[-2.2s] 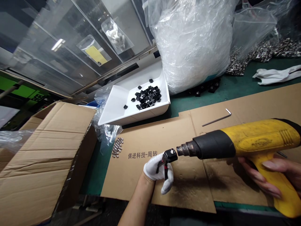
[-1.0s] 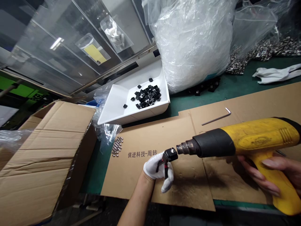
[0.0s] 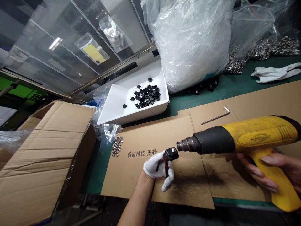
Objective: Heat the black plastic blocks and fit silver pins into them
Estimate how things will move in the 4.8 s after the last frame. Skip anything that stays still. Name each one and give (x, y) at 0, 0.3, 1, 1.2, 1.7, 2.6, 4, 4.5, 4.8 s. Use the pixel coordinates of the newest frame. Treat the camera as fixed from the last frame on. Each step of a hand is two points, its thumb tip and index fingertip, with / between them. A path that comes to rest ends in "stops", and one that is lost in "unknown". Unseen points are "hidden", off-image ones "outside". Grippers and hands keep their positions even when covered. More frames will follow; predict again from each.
red and black pliers: (165, 164) (165, 164) (163, 152) (165, 156) (170, 157) stops
black plastic block: (172, 154) (172, 153) (167, 139) (169, 143) (177, 145) stops
silver pin: (173, 150) (173, 150) (166, 135) (169, 139) (177, 142) (176, 142) hidden hidden hidden
left hand: (165, 151)/(167, 184) (164, 150)/(168, 182) (159, 147)/(173, 157) (160, 151)/(173, 157) (166, 154)/(177, 161) (166, 156)/(176, 159) (168, 157)/(173, 158) stops

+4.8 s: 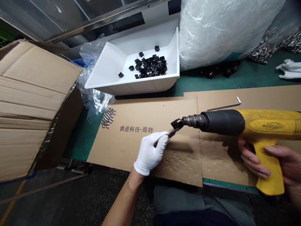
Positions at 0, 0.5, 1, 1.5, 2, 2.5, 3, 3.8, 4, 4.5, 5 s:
yellow and black heat gun: (259, 126) (260, 125) (262, 125) (261, 124) (260, 124) (259, 124) (263, 125) (262, 125) (262, 124) stops
red and black pliers: (168, 136) (170, 135) (172, 134) (171, 133) (172, 133) (172, 133) (163, 127) (175, 130) stops
black plastic block: (177, 124) (178, 124) (180, 123) (178, 122) (179, 122) (179, 122) (164, 113) (174, 119) (175, 120) (176, 119) (177, 119)
silver pin: hidden hidden hidden (179, 119) (180, 119) (180, 119) (163, 109) (177, 117) (178, 117) stops
left hand: (167, 136)/(170, 139) (168, 136)/(172, 141) (169, 135)/(173, 140) (168, 133)/(174, 139) (169, 133)/(175, 140) (169, 132)/(175, 140) (166, 131)/(167, 128) (180, 132)/(173, 124) stops
right hand: (267, 150)/(242, 147) (268, 149)/(243, 146) (270, 148)/(245, 147) (269, 146)/(246, 143) (269, 145)/(245, 142) (268, 146)/(245, 142) (269, 147)/(247, 144) (269, 146)/(245, 144) (270, 147)/(248, 144) stops

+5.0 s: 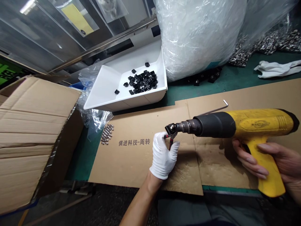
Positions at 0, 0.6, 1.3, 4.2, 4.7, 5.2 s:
yellow and black heat gun: (250, 125) (252, 125) (263, 125) outside hidden hidden
red and black pliers: (171, 139) (173, 137) (166, 134) (163, 163) (167, 183) (171, 191)
black plastic block: (171, 129) (172, 128) (169, 133) (169, 149) (168, 165) (174, 175)
silver pin: (173, 126) (174, 126) (169, 132) (170, 146) (168, 161) (174, 171)
L-shaped metal hex key: (215, 110) (215, 110) hidden hidden (221, 122) (178, 161)
left hand: (177, 142)/(168, 135) (180, 140)/(170, 134) (173, 130)/(169, 136) (163, 167)/(171, 167) (162, 180)/(177, 194) (167, 187)/(180, 204)

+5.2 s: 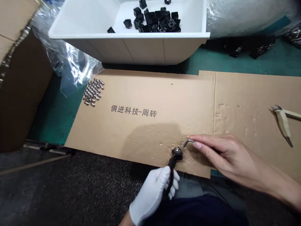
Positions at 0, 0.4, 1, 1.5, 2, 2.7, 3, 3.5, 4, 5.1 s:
red and black pliers: (171, 169) (172, 168) (171, 169) (174, 169) (174, 169) (174, 168) (174, 167) stops
silver pin: (177, 150) (180, 152) (178, 151) (179, 152) (179, 152) (178, 153) (177, 152) (181, 153) (182, 152) (184, 154)
L-shaped metal hex key: (190, 141) (183, 143) (183, 147) (184, 152) (183, 154) (183, 157) (180, 158) (183, 158) (187, 155) (189, 150)
left hand: (169, 166)/(178, 182) (170, 165)/(178, 183) (171, 166)/(178, 183) (173, 167)/(180, 184) (174, 168)/(180, 184) (173, 170)/(181, 185) (172, 170)/(179, 187) (174, 170)/(182, 184) stops
right hand: (198, 148)/(185, 143) (190, 150)/(176, 145) (187, 153)/(178, 150) (189, 162)/(180, 150) (189, 167)/(181, 152) (186, 169)/(182, 156) (183, 169)/(181, 157) (187, 168)/(183, 156) (189, 164)/(183, 151) (191, 153)/(185, 151)

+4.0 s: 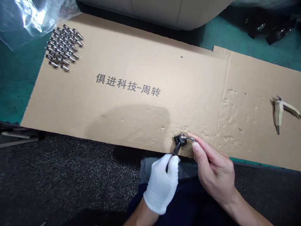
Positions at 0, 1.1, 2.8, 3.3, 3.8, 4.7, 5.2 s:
red and black pliers: (175, 153) (173, 152) hidden hidden hidden (259, 17) (259, 19)
silver pin: (183, 137) (187, 138) (57, 47) hidden hidden hidden hidden
L-shaped metal hex key: (192, 139) (193, 135) (64, 45) (174, 40) (187, 53) (202, 69) (202, 68)
right hand: (193, 148)/(189, 135) (197, 138)/(186, 136) (58, 46)/(76, 57) (177, 46)/(171, 55) unknown

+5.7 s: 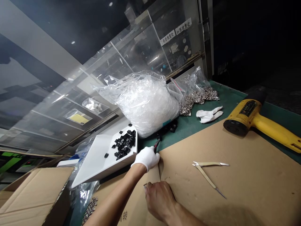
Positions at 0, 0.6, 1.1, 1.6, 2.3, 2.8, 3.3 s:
red and black pliers: (156, 147) (157, 148) (157, 151) (157, 152) (157, 156) stops
L-shaped metal hex key: (145, 186) (146, 187) (150, 190) (169, 143) (168, 140) hidden hidden
black plastic block: (159, 139) (164, 143) stops
left hand: (157, 154)/(155, 154) (157, 153)/(154, 154) (156, 159)/(154, 159) (156, 162)/(155, 161) (157, 166)/(156, 164) (160, 165)/(158, 163) (160, 162)/(157, 160)
right hand: (145, 196)/(148, 190) (145, 199)/(148, 193) (149, 197)/(153, 194) (166, 149)/(168, 145) (165, 147)/(168, 143) unknown

